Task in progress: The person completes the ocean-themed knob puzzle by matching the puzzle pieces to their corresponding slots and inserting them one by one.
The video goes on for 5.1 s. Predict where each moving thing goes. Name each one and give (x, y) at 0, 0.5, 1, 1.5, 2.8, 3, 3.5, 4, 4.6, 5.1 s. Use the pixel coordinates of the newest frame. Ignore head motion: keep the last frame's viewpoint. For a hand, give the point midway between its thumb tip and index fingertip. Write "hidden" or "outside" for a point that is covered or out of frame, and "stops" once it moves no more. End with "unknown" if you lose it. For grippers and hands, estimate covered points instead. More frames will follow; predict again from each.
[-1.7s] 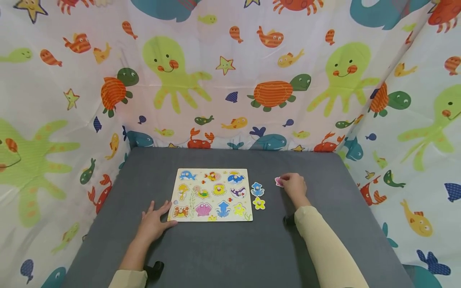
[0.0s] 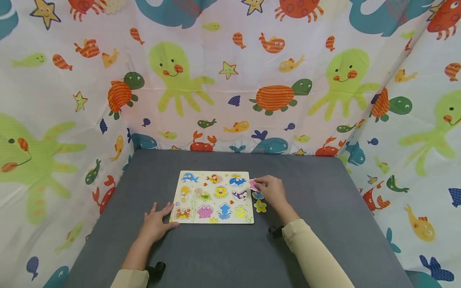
pink shell puzzle piece: (254, 185) (237, 192) (226, 196) (211, 206) (204, 211) stops
right hand: (255, 182) (239, 189) (226, 194) (212, 202) (208, 205) (217, 199) (242, 191) (259, 189) (259, 189) (252, 193)

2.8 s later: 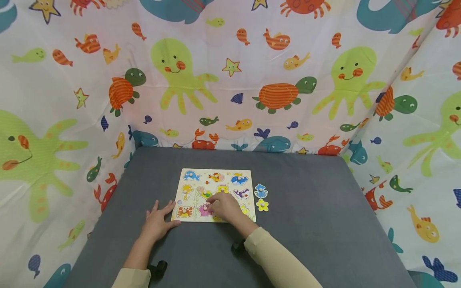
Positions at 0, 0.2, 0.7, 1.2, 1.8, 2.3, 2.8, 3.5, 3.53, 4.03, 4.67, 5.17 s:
blue squid puzzle piece: (261, 191) (261, 191) (260, 191) (260, 191) (259, 191) (252, 196) (237, 207) (226, 210) stops
right hand: (210, 204) (219, 198) (244, 190) (261, 188) (261, 188) (254, 192) (238, 202) (227, 206) (227, 206) (227, 208) (244, 201) (262, 201)

